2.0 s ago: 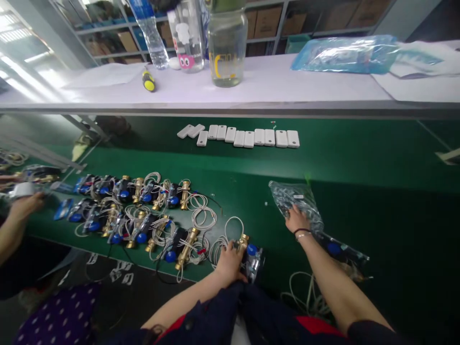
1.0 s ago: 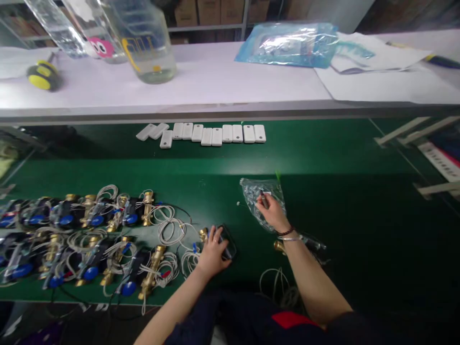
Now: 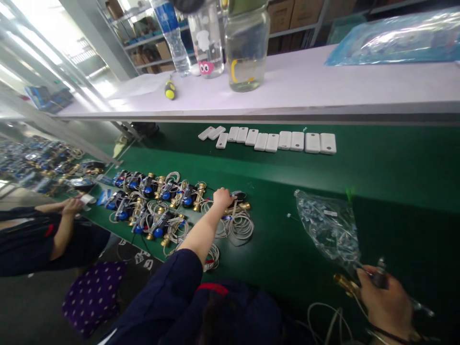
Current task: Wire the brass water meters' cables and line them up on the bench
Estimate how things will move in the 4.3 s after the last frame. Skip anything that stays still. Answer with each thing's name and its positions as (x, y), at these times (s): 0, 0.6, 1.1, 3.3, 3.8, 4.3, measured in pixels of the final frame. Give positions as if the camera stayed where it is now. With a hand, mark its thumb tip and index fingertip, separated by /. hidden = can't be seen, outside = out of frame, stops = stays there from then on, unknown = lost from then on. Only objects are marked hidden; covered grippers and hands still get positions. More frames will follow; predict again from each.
small cutting pliers: (312, 255) (284, 266) (281, 268) hidden (285, 273) (285, 273)
brass water meter with cable: (237, 201) (242, 236) (240, 237) (189, 243) (189, 243) (192, 249)
left hand: (236, 197)/(227, 196) (237, 233)/(245, 228) (243, 241)/(250, 234) (99, 208)/(94, 212) (99, 208)/(88, 208) (123, 214)/(113, 209)

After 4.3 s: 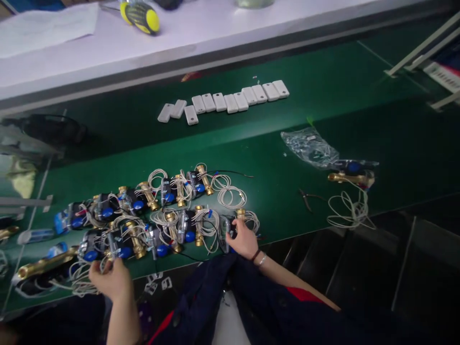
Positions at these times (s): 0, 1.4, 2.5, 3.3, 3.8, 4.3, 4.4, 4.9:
small cutting pliers: (307, 198) (307, 198) hidden (346, 177) (378, 202) (386, 207) (390, 209) (373, 189)
brass water meter with cable: (234, 230) (237, 220) stops
brass water meter with cable: (350, 172) (353, 171) (264, 189) (305, 189) stops
left hand: (120, 257)/(97, 261) (255, 204)/(244, 198) (297, 194)/(294, 198) (346, 184)/(350, 173) (358, 188)/(354, 204) (368, 198)/(360, 213) (365, 200)/(356, 215) (332, 198)/(328, 199)
right hand: (229, 231)/(231, 224) (363, 162)/(362, 175) (308, 199)/(308, 198) (335, 186)/(333, 177) (354, 216)/(334, 190) (367, 225)/(334, 197) (373, 227)/(338, 204) (356, 197)/(344, 185)

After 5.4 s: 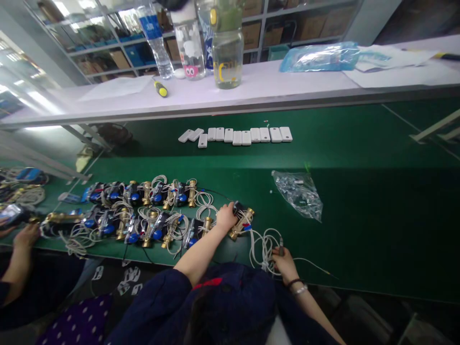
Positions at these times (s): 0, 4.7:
small cutting pliers: (280, 249) (289, 217)
brass water meter with cable: (241, 217) (213, 198)
left hand: (235, 215)/(233, 203) (287, 250)/(294, 241)

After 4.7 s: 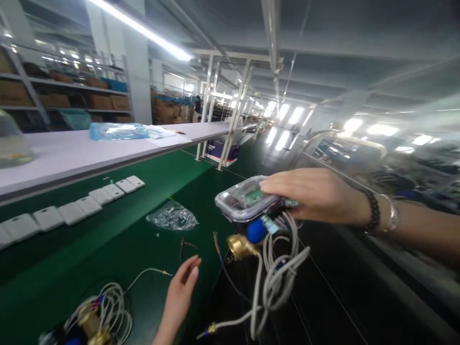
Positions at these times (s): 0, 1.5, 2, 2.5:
brass water meter with cable: (250, 213) hidden hidden (185, 269)
brass water meter with cable: hidden (413, 192) outside (274, 199)
right hand: (278, 207)/(262, 194) (412, 202)/(422, 195) outside (287, 198)/(278, 186)

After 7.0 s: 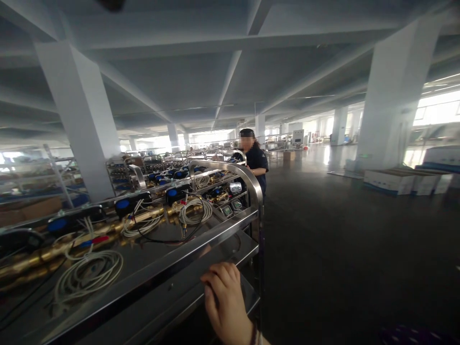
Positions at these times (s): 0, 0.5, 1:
right hand: (210, 288)/(200, 283) (218, 294)/(207, 288) (248, 229)/(259, 238)

